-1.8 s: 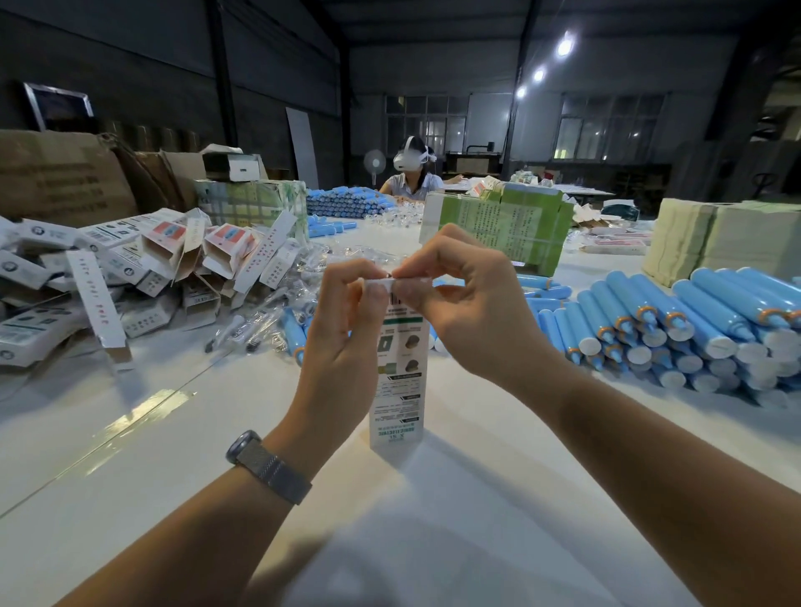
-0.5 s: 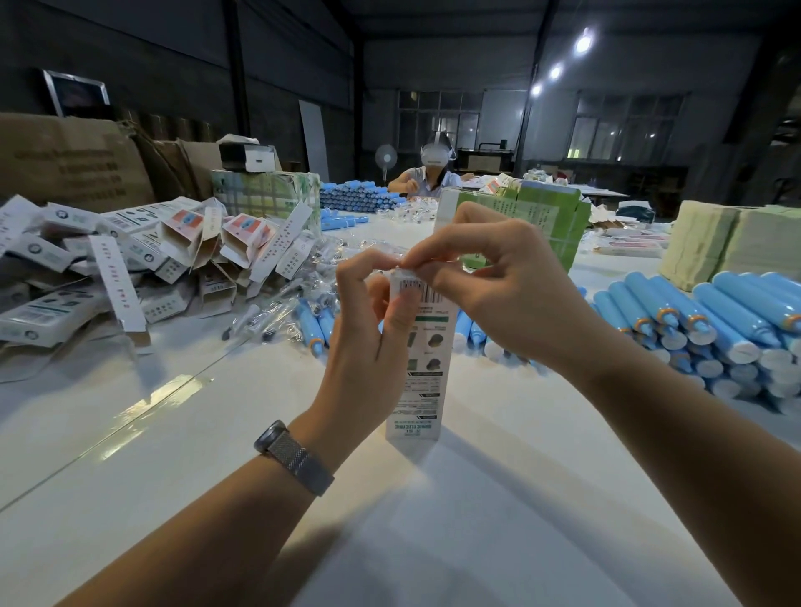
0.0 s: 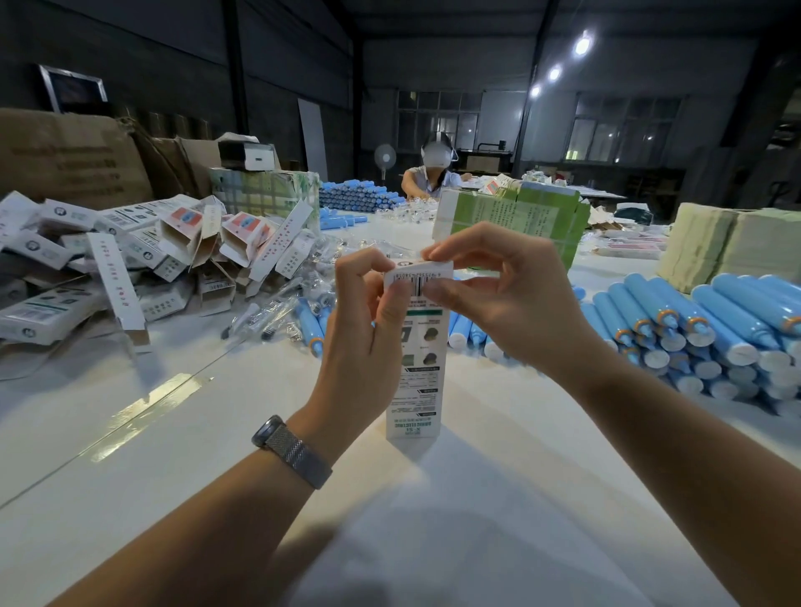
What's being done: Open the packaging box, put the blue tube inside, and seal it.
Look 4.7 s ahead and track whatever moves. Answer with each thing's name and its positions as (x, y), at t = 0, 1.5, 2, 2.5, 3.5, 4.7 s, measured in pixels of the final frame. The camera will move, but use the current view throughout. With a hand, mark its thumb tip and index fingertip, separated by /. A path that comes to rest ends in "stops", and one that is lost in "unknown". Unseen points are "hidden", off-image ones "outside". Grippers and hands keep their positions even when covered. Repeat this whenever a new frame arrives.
white and pink toothbrush box: (118, 283) hidden hidden hidden (137, 283) (366, 299)

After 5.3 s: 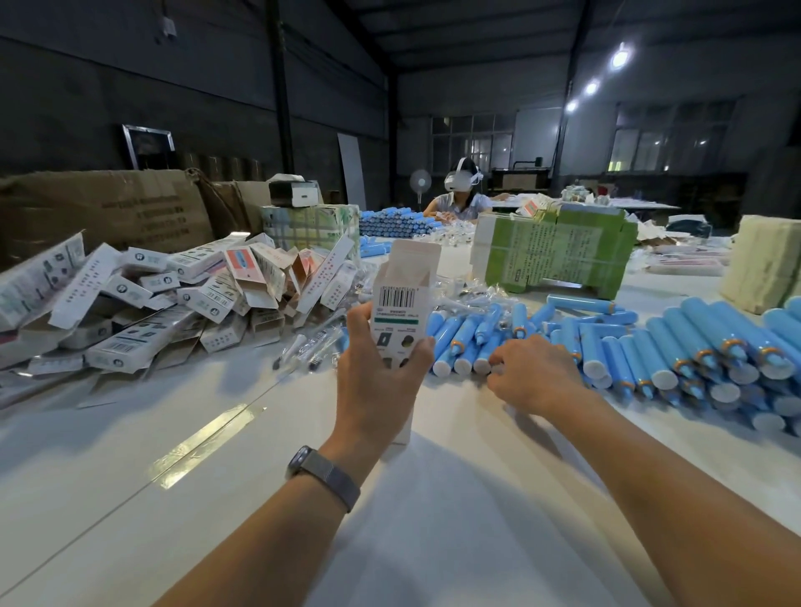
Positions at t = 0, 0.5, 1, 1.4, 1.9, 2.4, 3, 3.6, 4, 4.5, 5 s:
white and pink toothbrush box: (397, 338) (394, 337) (402, 337) (403, 338) (407, 346) (419, 342) (390, 324) (274, 298) (272, 296) (402, 323) (417, 333)
blue tube with orange ring: hidden hidden (492, 352) (496, 268) (494, 210) (474, 236) hidden hidden hidden hidden hidden
left hand: (430, 338)/(389, 317) (426, 336)/(385, 318) (432, 338)/(391, 316) (434, 347)/(392, 316) (434, 349)/(398, 311) (420, 327)/(414, 316) (385, 315)/(378, 311) (289, 297)/(264, 288) (291, 296)/(265, 288) (400, 329)/(390, 315) (415, 334)/(405, 320)
right hand: (492, 370)/(490, 365) (481, 375)/(488, 381) (494, 364)/(481, 352) (478, 280)/(476, 274) (480, 211)/(570, 113) (457, 221)/(520, 162) (411, 280)/(408, 245) (317, 356)/(325, 365) (313, 316)/(309, 307) (444, 226)/(475, 202) (434, 293)/(434, 294)

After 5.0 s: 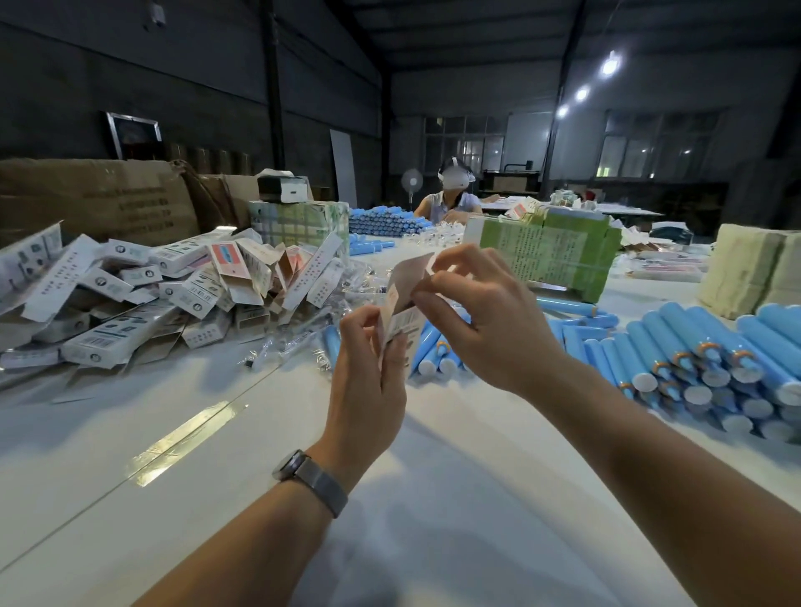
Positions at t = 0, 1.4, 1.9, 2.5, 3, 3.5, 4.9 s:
white and pink toothbrush box: (402, 332) (406, 366) (414, 374) (412, 377) (417, 380) stops
left hand: (400, 333)/(390, 319) (404, 323)/(399, 293) (408, 329)/(402, 301) (408, 323)/(393, 285) (416, 327)/(411, 301) (392, 303)/(399, 304) (411, 314)/(412, 292)

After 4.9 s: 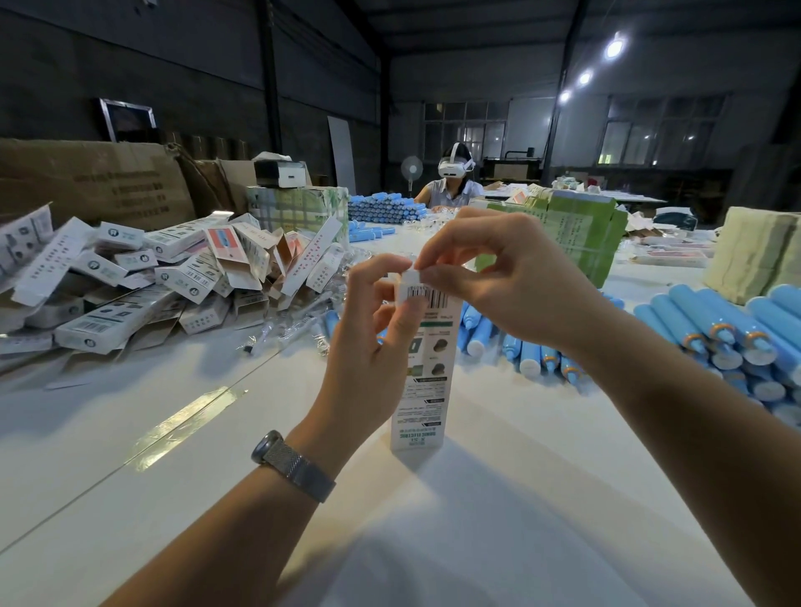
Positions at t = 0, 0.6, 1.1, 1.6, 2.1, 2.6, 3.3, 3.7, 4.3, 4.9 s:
white and pink toothbrush box: (425, 363) (422, 363) (422, 364) (410, 353) (454, 307) hidden hidden hidden hidden hidden
white and pink toothbrush box: (228, 249) (228, 249) (228, 249) (228, 249) (228, 249) (228, 249) (228, 249) (228, 249) (228, 249) (275, 200)
left hand: (417, 293)/(418, 267) (408, 289)/(403, 282) (406, 289)/(406, 281) (389, 282)/(383, 268) (375, 276)/(367, 261) unknown
right hand: (418, 275)/(414, 273) (430, 294)/(436, 271) (431, 291)/(437, 282) (386, 345)/(402, 251) (447, 330)/(444, 249) unknown

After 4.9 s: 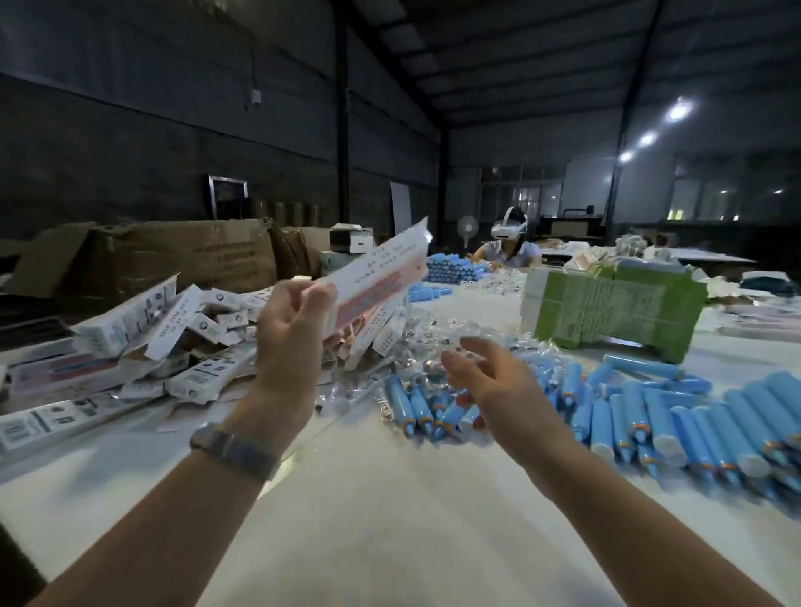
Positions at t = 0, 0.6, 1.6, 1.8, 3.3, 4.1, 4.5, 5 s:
white and pink toothbrush box: (363, 285) (512, 392) (529, 398) (516, 406) (535, 425) (515, 407) (458, 385) (441, 376)
blue tube with orange ring: hidden hidden (633, 368) (627, 317) (600, 283) (533, 334) hidden hidden
left hand: (338, 288)/(334, 294) (545, 440)/(525, 384) (545, 426)/(533, 407) (529, 416)/(513, 384) (539, 407)/(524, 363) (533, 407)/(508, 377) (456, 380)/(443, 368) (446, 380)/(425, 359)
right hand: (434, 355)/(450, 338) (504, 394)/(524, 360) (639, 379)/(647, 383) (619, 330)/(602, 331) (599, 295)/(649, 184) (536, 326)/(523, 292) (546, 342)/(532, 311) (478, 353)/(473, 336)

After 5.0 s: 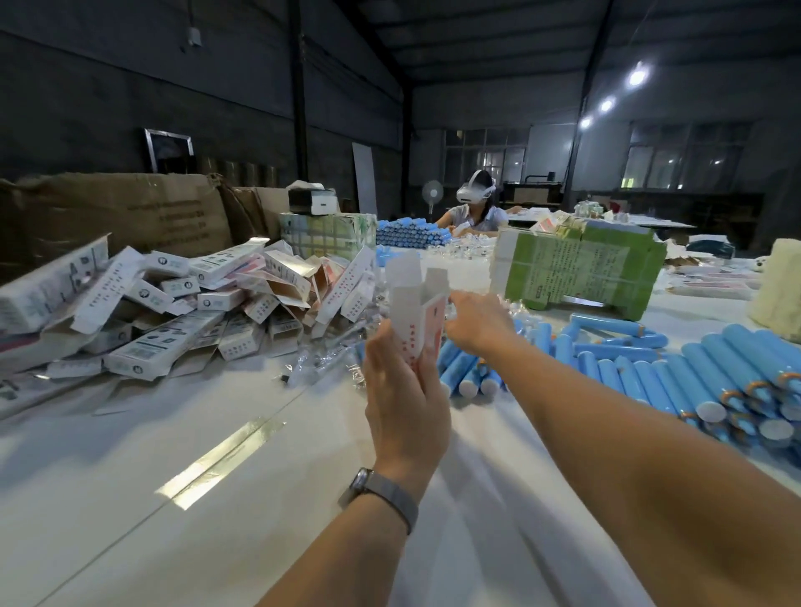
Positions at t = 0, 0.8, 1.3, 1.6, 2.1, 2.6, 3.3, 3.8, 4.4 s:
white and pink toothbrush box: (418, 340) (448, 349) (481, 364) (494, 373) (511, 400) (517, 409) stops
brush head in clear wrapper: hidden (506, 234) (518, 290) hidden hidden hidden hidden hidden hidden
left hand: (423, 344)/(401, 323) (444, 354)/(426, 328) (478, 362)/(470, 340) (485, 360)/(486, 332) (500, 354)/(499, 307) (500, 353)/(516, 322) (504, 354)/(524, 320) (498, 351)/(522, 328) (499, 352)/(516, 322)
right hand: (451, 317)/(446, 300) (527, 222)/(528, 205) (521, 276)/(529, 262) (514, 314)/(501, 298) (502, 357)/(536, 283) (509, 357)/(543, 301) (546, 329)/(535, 332) (529, 340)/(557, 297) (531, 339)/(540, 334)

